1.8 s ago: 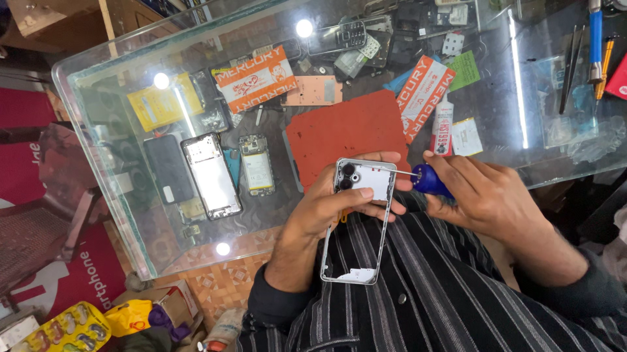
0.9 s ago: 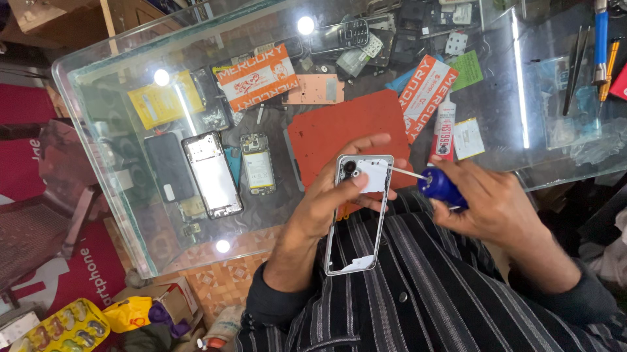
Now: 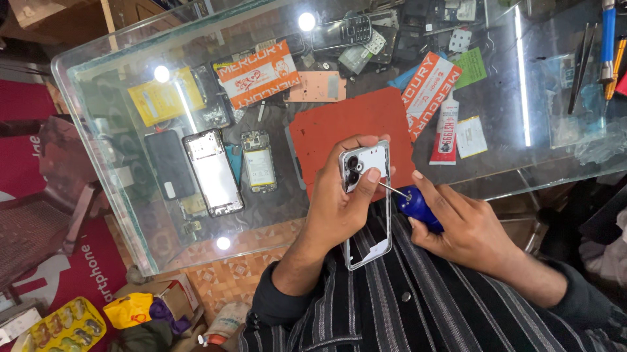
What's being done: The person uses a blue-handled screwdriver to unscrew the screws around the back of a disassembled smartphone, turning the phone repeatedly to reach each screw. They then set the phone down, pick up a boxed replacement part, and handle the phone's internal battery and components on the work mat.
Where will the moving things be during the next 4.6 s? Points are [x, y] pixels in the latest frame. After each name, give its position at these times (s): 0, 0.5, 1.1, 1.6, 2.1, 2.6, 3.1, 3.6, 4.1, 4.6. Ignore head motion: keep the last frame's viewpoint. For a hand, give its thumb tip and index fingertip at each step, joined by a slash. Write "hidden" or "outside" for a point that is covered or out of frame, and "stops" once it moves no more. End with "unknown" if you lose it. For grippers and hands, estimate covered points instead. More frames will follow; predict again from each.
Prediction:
silver smartphone back frame: [365, 203] [370, 186] [343, 158] [388, 141] [397, 187] [344, 159] [359, 159] [339, 157] [339, 157] [337, 163]
blue-handled electric screwdriver: [415, 205] [413, 207] [437, 203] [480, 158] [436, 144] [442, 194] [441, 199] [438, 205] stops
left hand: [376, 168]/[373, 141] [397, 202]/[362, 136] [305, 160]/[284, 139] [329, 190]/[306, 140] [404, 198]/[416, 170] [377, 174]/[368, 135] [389, 181]/[386, 142] [377, 170]/[369, 143] [378, 175]/[374, 147] [379, 178]/[371, 150]
right hand: [414, 221]/[419, 171] [413, 226]/[411, 174] [446, 212]/[411, 185] [492, 166]/[453, 141] [436, 160]/[415, 127] [435, 210]/[438, 167] [436, 213]/[445, 169] [433, 218]/[444, 177] stops

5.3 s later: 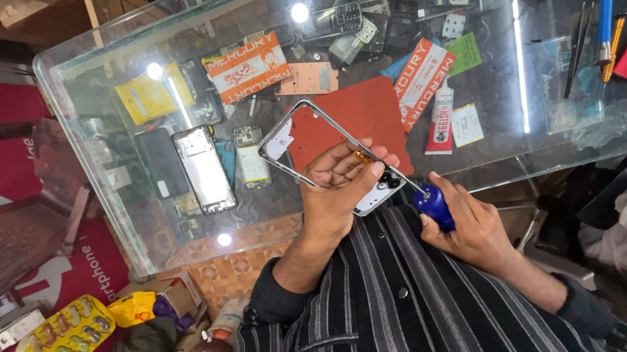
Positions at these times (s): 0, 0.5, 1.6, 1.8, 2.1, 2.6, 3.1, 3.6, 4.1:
silver smartphone back frame: [332, 157] [336, 159] [331, 154] [329, 154] [336, 156] [337, 158] [345, 159] [318, 151] [340, 152]
left hand: [375, 170]/[369, 142] [380, 174]/[376, 147] [373, 176]/[369, 139] [360, 165]/[364, 135] [373, 166]/[375, 145] [372, 167]/[377, 146] [380, 169]/[384, 152] [352, 157]/[350, 128] [376, 161]/[380, 146]
right hand: [427, 213]/[437, 172] [425, 213]/[435, 173] [426, 228]/[429, 182] [434, 225]/[436, 180] [425, 216]/[432, 173] [422, 219]/[426, 173] [418, 217]/[425, 174] [433, 209]/[444, 166] [421, 209]/[431, 167]

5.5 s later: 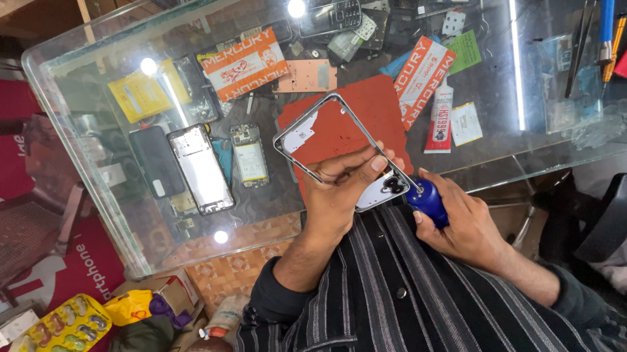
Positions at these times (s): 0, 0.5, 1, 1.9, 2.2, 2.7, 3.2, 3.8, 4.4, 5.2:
blue-handled electric screwdriver: [425, 198] [424, 203] [430, 197] [434, 197] [449, 195] [442, 196] [441, 194] [437, 192] [444, 190] [443, 193]
left hand: [379, 164]/[380, 147] [378, 163]/[378, 136] [375, 156]/[378, 139] [381, 168]/[385, 151] [376, 172]/[380, 147] [383, 177]/[389, 148] [387, 174]/[390, 148] [382, 173]/[382, 143] [308, 142]/[370, 131] [356, 154]/[373, 135]
right hand: [419, 213]/[426, 170] [418, 219]/[422, 176] [424, 214]/[431, 172] [428, 209]/[437, 170] [440, 206]/[452, 162] [437, 209]/[449, 166] [436, 206]/[449, 165] [431, 204]/[443, 162] [439, 205]/[447, 164] [442, 206]/[446, 164]

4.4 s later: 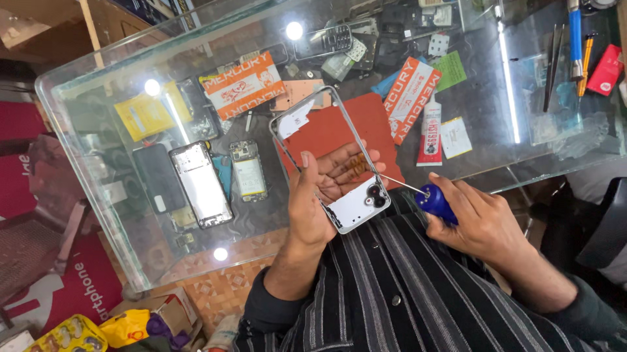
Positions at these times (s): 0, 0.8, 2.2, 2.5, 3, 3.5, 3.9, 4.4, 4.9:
blue-handled electric screwdriver: [434, 200] [433, 203] [430, 201] [433, 201] [426, 204] [420, 206] stops
left hand: [301, 156]/[361, 144] [347, 166]/[364, 149] [351, 165]/[363, 148] [350, 166]/[365, 149] [339, 166]/[348, 142] [341, 169]/[351, 144] [341, 167]/[351, 144] [341, 168]/[353, 146] [330, 164]/[344, 142]
right hand: [430, 215]/[436, 175] [433, 216]/[435, 175] [426, 214]/[431, 175] [427, 214]/[434, 175] [419, 216]/[429, 178] [415, 217]/[423, 179] stops

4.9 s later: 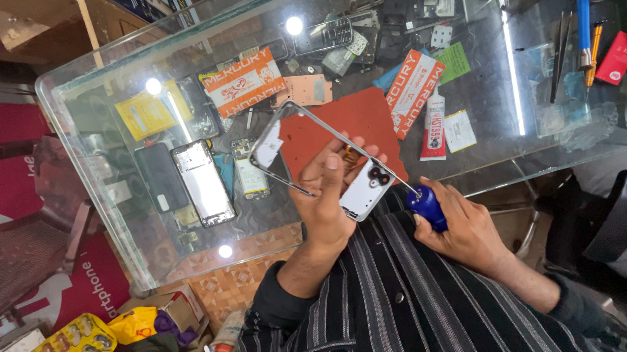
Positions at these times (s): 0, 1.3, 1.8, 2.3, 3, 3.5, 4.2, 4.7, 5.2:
silver smartphone back frame: [322, 161] [321, 155] [347, 166] [375, 186] [360, 216] [359, 199] stops
blue-handled electric screwdriver: [424, 203] [428, 203] [452, 191] [423, 178] [434, 194] [431, 206] stops
left hand: [333, 160]/[347, 138] [324, 155]/[347, 134] [313, 163]/[331, 111] [355, 180]/[380, 138] [355, 171]/[358, 143] [358, 176]/[351, 146] [357, 177]/[350, 148] [355, 173]/[347, 145] [359, 175]/[353, 146]
right hand: [419, 216]/[427, 176] [423, 214]/[431, 177] [442, 202]/[450, 160] [420, 189]/[408, 162] [428, 212]/[433, 164] [429, 219]/[435, 177] stops

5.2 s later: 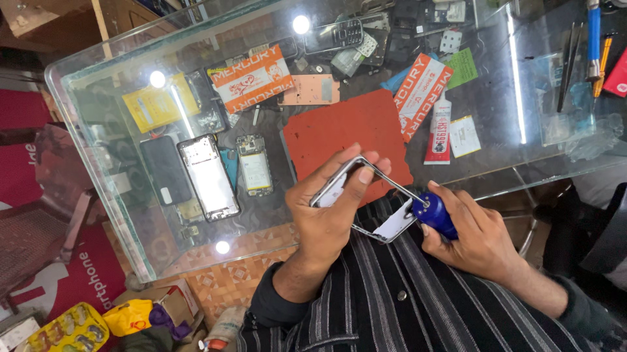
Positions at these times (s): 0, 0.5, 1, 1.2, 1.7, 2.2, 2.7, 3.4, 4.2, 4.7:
silver smartphone back frame: [364, 199] [374, 205] [375, 202] [374, 202] [363, 214] [365, 219] [368, 221] [360, 211] [364, 211] [367, 214]
blue-handled electric screwdriver: [430, 209] [431, 209] [431, 209] [431, 207] [469, 191] [474, 185] [473, 186] [475, 187] [453, 197] [457, 193]
left hand: [365, 176]/[360, 147] [379, 180]/[377, 151] [383, 180]/[376, 152] [384, 179]/[379, 152] [383, 180]/[391, 160] [391, 189]/[402, 169] [397, 192]/[408, 170] [374, 178]/[378, 149] [373, 178]/[378, 158] [377, 181]/[385, 156]
right hand: [428, 223]/[438, 181] [426, 222]/[436, 181] [426, 222]/[434, 182] [426, 220]/[435, 178] [469, 210]/[479, 163] [472, 200]/[479, 157] [472, 201]/[479, 156] [465, 200]/[483, 154] [453, 210]/[461, 166] [456, 207]/[464, 161]

